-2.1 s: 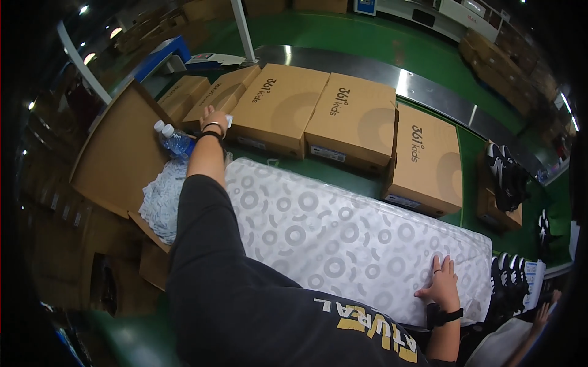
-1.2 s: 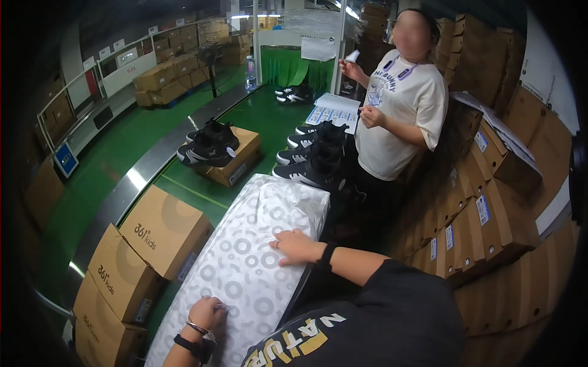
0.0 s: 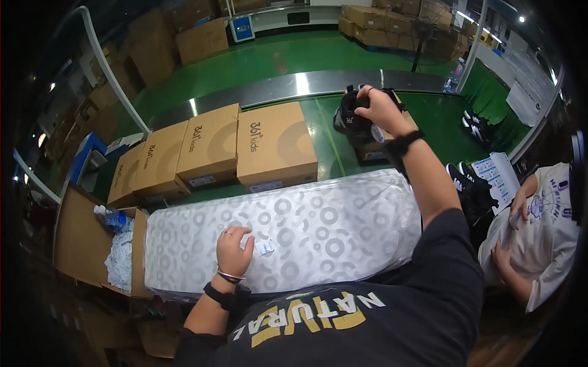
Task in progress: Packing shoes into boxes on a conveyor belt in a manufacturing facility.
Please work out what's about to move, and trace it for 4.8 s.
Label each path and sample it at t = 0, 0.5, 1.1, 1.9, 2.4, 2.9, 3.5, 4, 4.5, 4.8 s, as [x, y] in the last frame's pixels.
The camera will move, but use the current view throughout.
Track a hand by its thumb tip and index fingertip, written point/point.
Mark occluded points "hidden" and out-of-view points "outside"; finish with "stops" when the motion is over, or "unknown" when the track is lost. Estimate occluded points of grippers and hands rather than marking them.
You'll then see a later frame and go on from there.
black sneaker with white stripes: [353, 116] [293, 200] [268, 232] hidden hidden hidden hidden hidden hidden hidden
black sneaker with white stripes: [390, 98] [390, 98] [390, 98] [390, 98] [390, 98] [343, 139] [285, 220] [283, 237] hidden hidden
patterned white tissue paper sheet: [285, 234] [285, 234] [237, 246] [285, 231] [312, 229] [302, 226] [308, 220] [320, 227] [246, 240] [270, 231]
left hand: [253, 241]/[248, 232] [275, 238]/[278, 219] [160, 274]/[159, 273] [265, 213]/[264, 194] [322, 250]/[333, 209] [322, 232]/[335, 206] [286, 289]/[313, 269] [246, 217]/[249, 184] [207, 199]/[197, 178] [250, 224]/[238, 190]
right hand: [360, 110]/[362, 99] [329, 160]/[323, 129] [262, 188]/[265, 191] [328, 189]/[329, 179] [376, 128]/[399, 108] [355, 135]/[356, 122] [304, 266]/[303, 255] [380, 212]/[384, 212] [274, 213]/[277, 208] [308, 181]/[299, 171]

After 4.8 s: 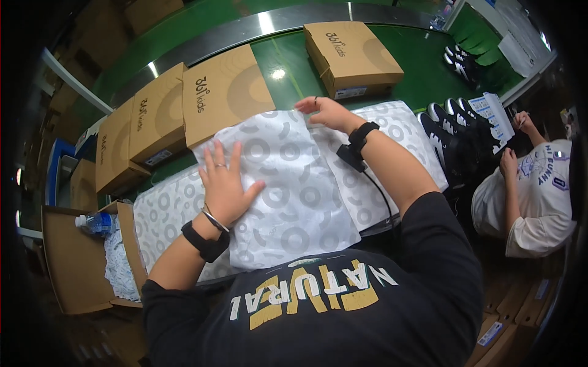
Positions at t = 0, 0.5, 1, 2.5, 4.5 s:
patterned white tissue paper sheet: [287, 188] [280, 173] [280, 176] [278, 61] hidden
brown 361 kids shoebox: [352, 59] [349, 55] [301, 75] [295, 93] [295, 93]
left hand: [255, 181]/[233, 143] [258, 186]/[240, 152] [260, 185]/[242, 152] [260, 52]/[263, 58] [418, 197]/[432, 171]
right hand: [312, 120]/[299, 110] [354, 80]/[346, 56] [374, 38]/[384, 31] [322, 51]/[318, 56] [418, 108]/[421, 98]

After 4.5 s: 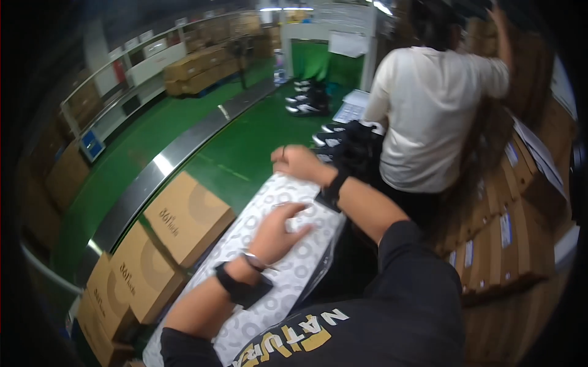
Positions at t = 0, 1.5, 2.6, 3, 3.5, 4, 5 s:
left hand: [310, 227]/[306, 203] [481, 304]/[517, 279] [477, 281]/[515, 254] [455, 282]/[486, 274] [465, 288]/[509, 254] [466, 281]/[509, 257] [468, 286]/[504, 270]

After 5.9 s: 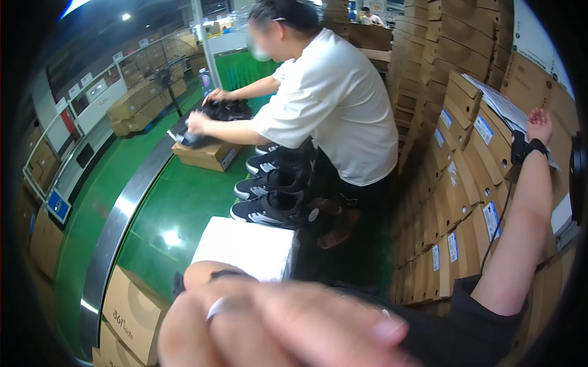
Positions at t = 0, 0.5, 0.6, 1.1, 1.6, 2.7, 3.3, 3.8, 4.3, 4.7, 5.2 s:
left hand: outside/[167, 356] outside [366, 342]/[420, 315] [473, 318]/[497, 277] [446, 337]/[440, 317] [462, 328]/[495, 283] [416, 352]/[432, 361] [433, 348]/[464, 327] [417, 351]/[458, 341] [430, 353]/[468, 344] [425, 357]/[452, 348]
right hand: [544, 111]/[539, 108] [546, 109]/[540, 105] [548, 114]/[541, 109] [547, 93]/[540, 86] [545, 114]/[538, 108] [546, 123]/[535, 115] [543, 120]/[531, 111] [544, 118]/[531, 109] [550, 164]/[540, 153] [559, 170]/[550, 160] [553, 137]/[543, 128]

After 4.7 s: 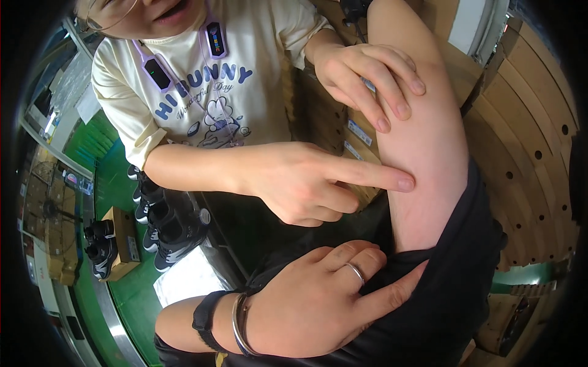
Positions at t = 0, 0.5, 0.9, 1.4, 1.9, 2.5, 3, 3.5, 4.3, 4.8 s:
left hand: [367, 305]/[418, 266] [371, 305]/[403, 274] [359, 289]/[386, 263] [362, 269]/[388, 240] [364, 277]/[393, 248] [363, 287]/[407, 246] [371, 281]/[402, 231] [372, 279]/[400, 230] [372, 275]/[397, 229] [126, 198]/[127, 191]
right hand: outside outside outside outside outside outside outside outside outside [107, 188]/[93, 178]

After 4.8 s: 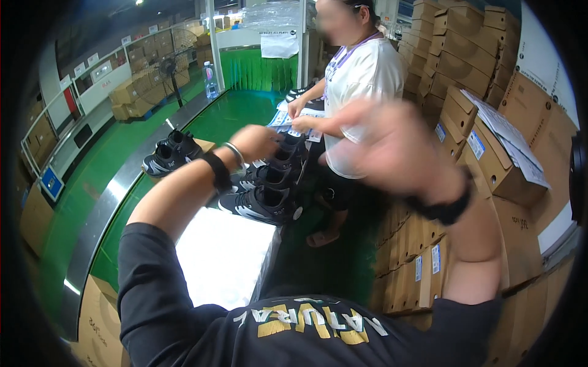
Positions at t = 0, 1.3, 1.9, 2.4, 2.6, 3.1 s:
left hand: [272, 145]/[276, 142] [113, 153]/[112, 154] [127, 138]/[123, 146] unknown
right hand: [335, 154]/[326, 133] [132, 340]/[133, 319] outside outside outside [203, 362]/[151, 319]

